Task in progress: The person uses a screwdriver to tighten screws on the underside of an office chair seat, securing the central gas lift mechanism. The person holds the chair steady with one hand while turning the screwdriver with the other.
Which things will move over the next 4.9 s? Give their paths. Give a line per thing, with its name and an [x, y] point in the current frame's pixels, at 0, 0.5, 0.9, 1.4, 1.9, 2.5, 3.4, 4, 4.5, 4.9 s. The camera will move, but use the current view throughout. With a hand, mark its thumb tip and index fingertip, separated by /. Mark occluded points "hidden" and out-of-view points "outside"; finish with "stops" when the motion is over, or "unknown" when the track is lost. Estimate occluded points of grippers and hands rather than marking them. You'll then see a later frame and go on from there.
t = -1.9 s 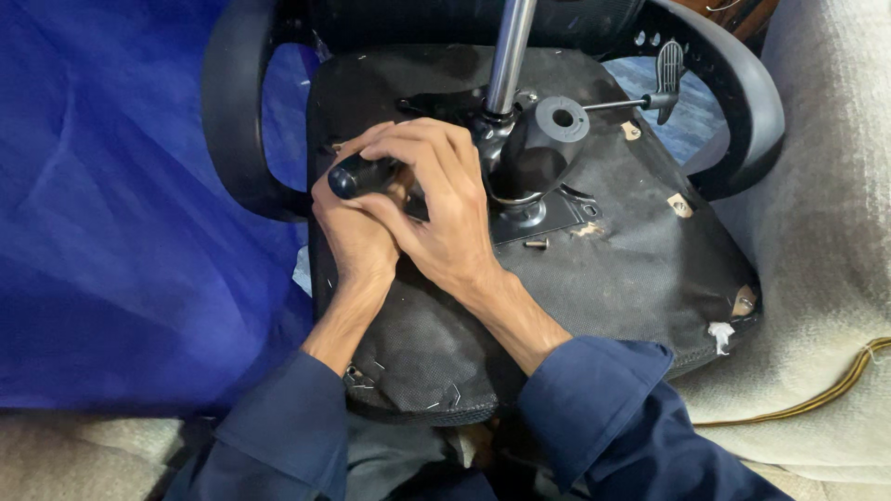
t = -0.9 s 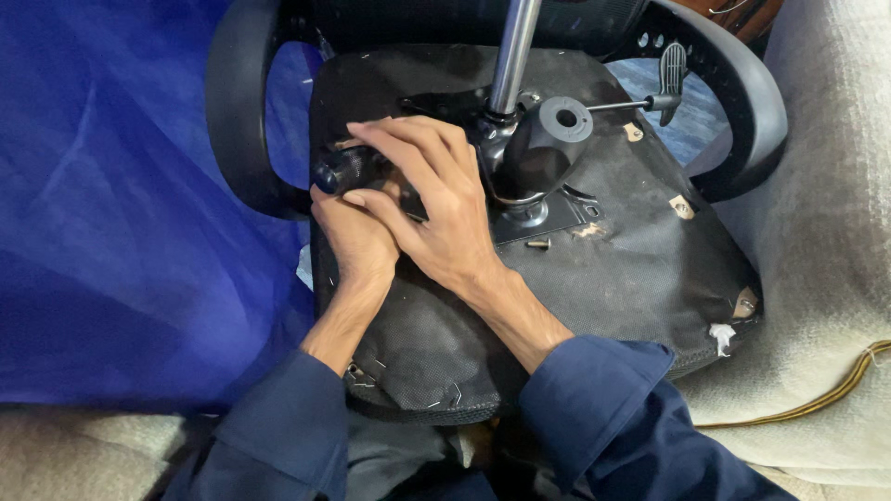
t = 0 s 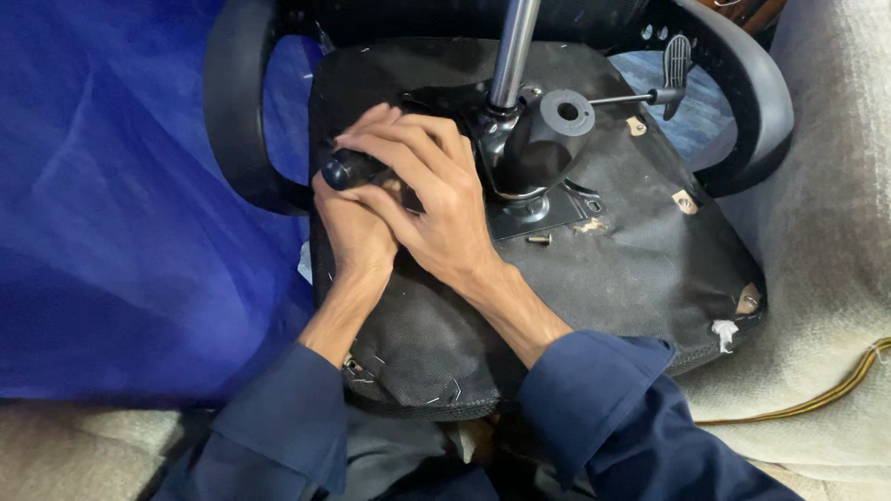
black-handled screwdriver: [365, 167] [354, 165] [359, 166] [359, 171] [362, 170] [355, 181] [348, 171] [345, 164] stops
left hand: [394, 169]/[385, 124] [402, 161]/[389, 118] [400, 159]/[382, 134] [398, 164]/[387, 147] [392, 161]/[378, 135] [399, 171]/[382, 153] [341, 172]/[359, 152] [380, 162]/[376, 134] [384, 166]/[375, 135] [394, 169]/[391, 153]
right hand: [352, 194]/[355, 140] [351, 190]/[340, 137] [350, 200]/[348, 137] [342, 205]/[350, 133] [334, 213]/[341, 133] [326, 215]/[312, 157] [322, 212]/[311, 145] [341, 187]/[312, 139] [340, 186]/[306, 134] [343, 188]/[315, 134]

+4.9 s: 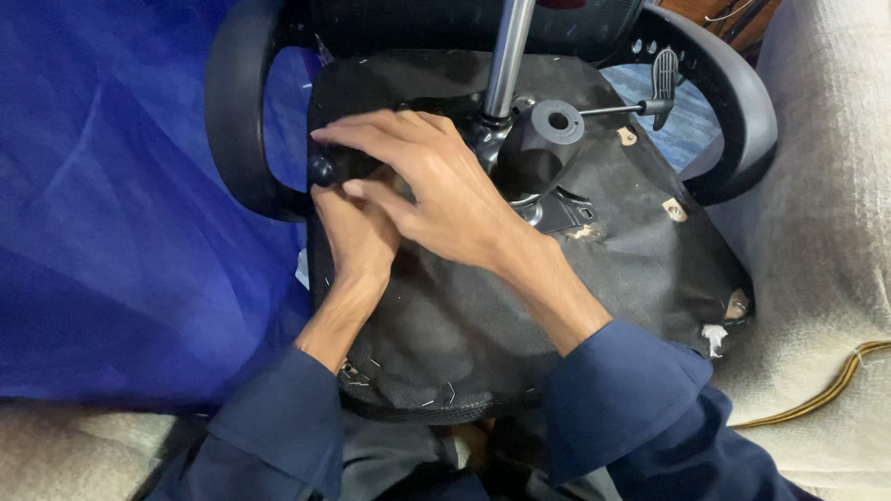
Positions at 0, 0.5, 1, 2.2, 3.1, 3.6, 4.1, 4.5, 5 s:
black-handled screwdriver: [351, 166] [356, 180] [351, 176] [363, 173] [373, 165] [366, 162] [375, 156] [360, 165] [365, 168]
left hand: [398, 173]/[396, 157] [350, 167]/[381, 139] [389, 170]/[383, 160] [353, 163]/[376, 163] [384, 163]/[382, 150] [398, 171]/[385, 161] [390, 162]/[387, 140] [400, 167]/[395, 160] [406, 164]/[402, 162]
right hand: [349, 191]/[325, 138] [348, 203]/[314, 157] [344, 201]/[314, 153] [343, 207]/[338, 160] [352, 205]/[353, 150] [369, 195]/[358, 144] [354, 195]/[353, 136] [356, 193]/[336, 138] [351, 200]/[329, 147]

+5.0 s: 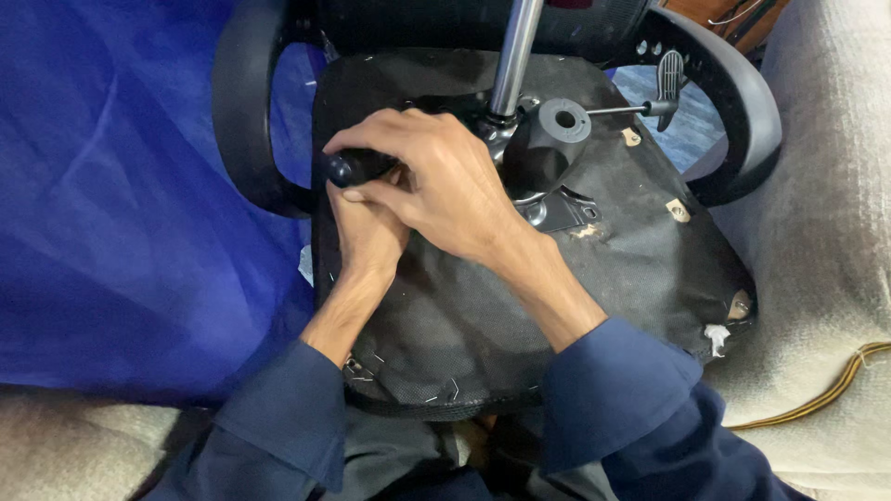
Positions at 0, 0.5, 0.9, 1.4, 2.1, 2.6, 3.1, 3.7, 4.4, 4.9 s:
black-handled screwdriver: [368, 166] [368, 170] [368, 178] [367, 169] [376, 167] [371, 177] [371, 170] [372, 174] [388, 163] [385, 161]
left hand: [408, 163]/[404, 161] [404, 170]/[391, 161] [354, 163]/[385, 136] [406, 174]/[383, 152] [403, 170]/[395, 163] [406, 171]/[388, 145] [396, 174]/[396, 152] [413, 176]/[395, 148] [412, 166]/[405, 153] [405, 162]/[397, 141]
right hand: [354, 197]/[333, 144] [358, 201]/[338, 151] [355, 209]/[330, 160] [363, 194]/[348, 149] [360, 207]/[351, 148] [369, 209]/[354, 139] [360, 206]/[339, 142] [368, 201]/[339, 145] [375, 186]/[374, 138] [365, 187]/[371, 138]

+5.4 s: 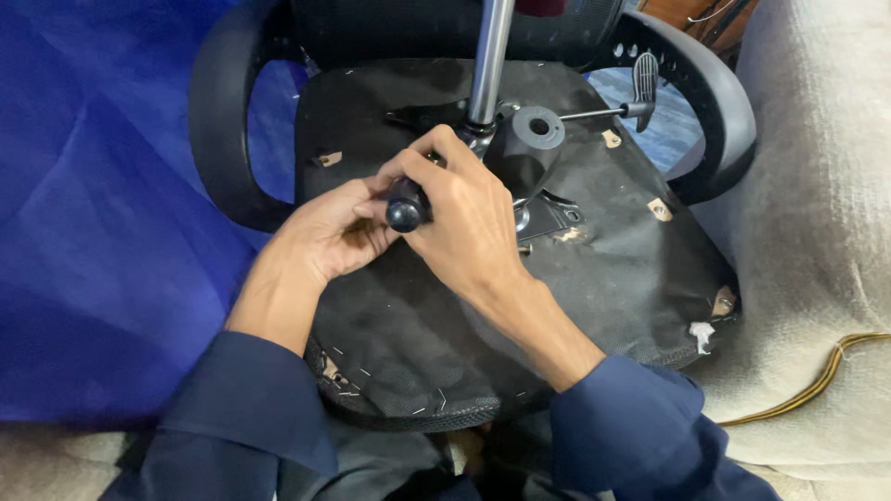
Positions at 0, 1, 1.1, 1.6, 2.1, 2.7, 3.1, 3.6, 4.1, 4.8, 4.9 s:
black-handled screwdriver: [412, 198] [400, 206] [401, 208] [407, 202] [415, 209] [417, 216] [411, 206] [403, 203] stops
left hand: [393, 176]/[402, 177] [398, 171]/[428, 182] [405, 170]/[431, 183] [407, 164]/[436, 187] [418, 164]/[430, 194] [426, 169]/[439, 192] [416, 165]/[440, 177] [403, 163]/[438, 176] [398, 151]/[442, 178] [408, 155]/[438, 178] [411, 147]/[427, 180]
right hand: [367, 207]/[382, 174] [404, 210]/[369, 223] [411, 212]/[372, 222] [405, 185]/[385, 218] [409, 181]/[411, 235] [405, 193]/[410, 246] [423, 188]/[398, 225] [414, 188]/[392, 221] [411, 194]/[392, 220] [410, 195]/[395, 217] [416, 184]/[400, 227]

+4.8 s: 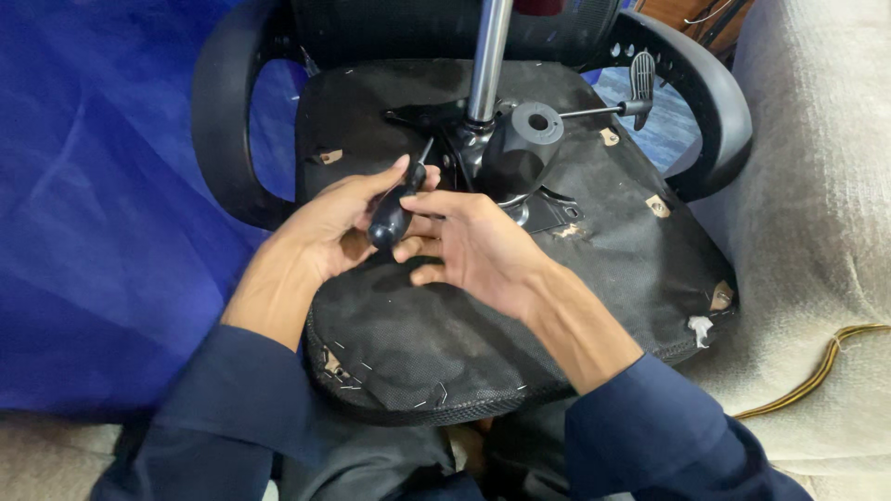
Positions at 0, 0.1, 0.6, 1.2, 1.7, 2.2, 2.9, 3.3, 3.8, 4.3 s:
left hand: [407, 153]/[437, 176] [410, 146]/[426, 178] [405, 154]/[429, 179] [401, 145]/[426, 170] [394, 152]/[434, 164] [414, 149]/[420, 189] [425, 154]/[428, 183] [404, 153]/[429, 169] [401, 163]/[440, 176] [386, 141]/[439, 175]
right hand: [408, 192]/[394, 214] [414, 180]/[399, 224] [410, 184]/[388, 211] [416, 178]/[397, 199] [413, 194]/[393, 205] [410, 173]/[390, 212] [409, 183]/[390, 210] [419, 184]/[392, 205] [416, 203]/[389, 196] [409, 208]/[386, 211]

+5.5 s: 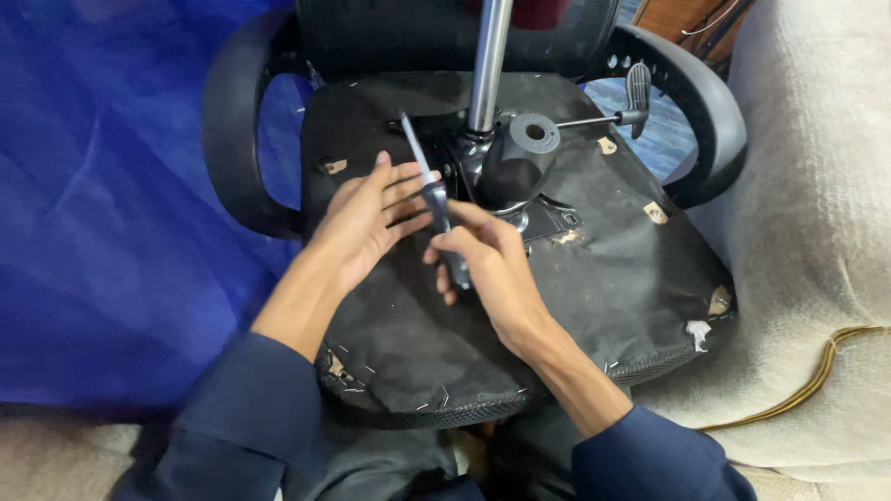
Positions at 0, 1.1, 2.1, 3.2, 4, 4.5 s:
black-handled screwdriver: [439, 209] [485, 236] [487, 252] [551, 186] [556, 186] [589, 191]
left hand: [386, 154]/[425, 166] [473, 197]/[460, 204] [450, 205]/[442, 172] [456, 224]/[444, 212] [453, 230]/[450, 187] [451, 226]/[443, 179]
right hand: [441, 236]/[421, 216] [495, 259]/[498, 240] [488, 278]/[491, 249] [559, 186]/[605, 157] [558, 184]/[625, 146] [627, 179]/[641, 165]

